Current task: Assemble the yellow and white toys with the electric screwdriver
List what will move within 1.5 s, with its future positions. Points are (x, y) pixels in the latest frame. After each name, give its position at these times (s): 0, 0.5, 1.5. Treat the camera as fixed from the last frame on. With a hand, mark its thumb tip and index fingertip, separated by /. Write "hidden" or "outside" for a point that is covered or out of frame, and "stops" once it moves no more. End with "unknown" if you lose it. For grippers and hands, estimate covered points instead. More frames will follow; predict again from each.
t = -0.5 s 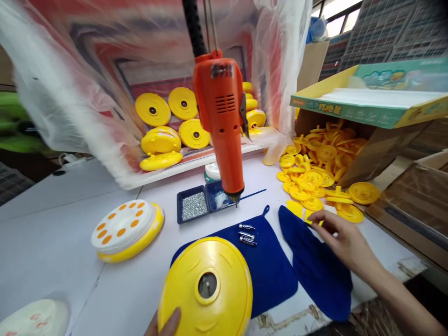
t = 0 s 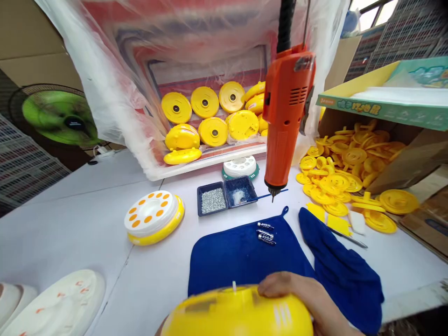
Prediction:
round yellow toy base: (237, 315) (234, 308) (231, 299)
small black battery: (265, 225) (263, 224) (246, 267)
right hand: (278, 334)/(257, 293) (271, 227)/(266, 227) (247, 266)/(240, 266)

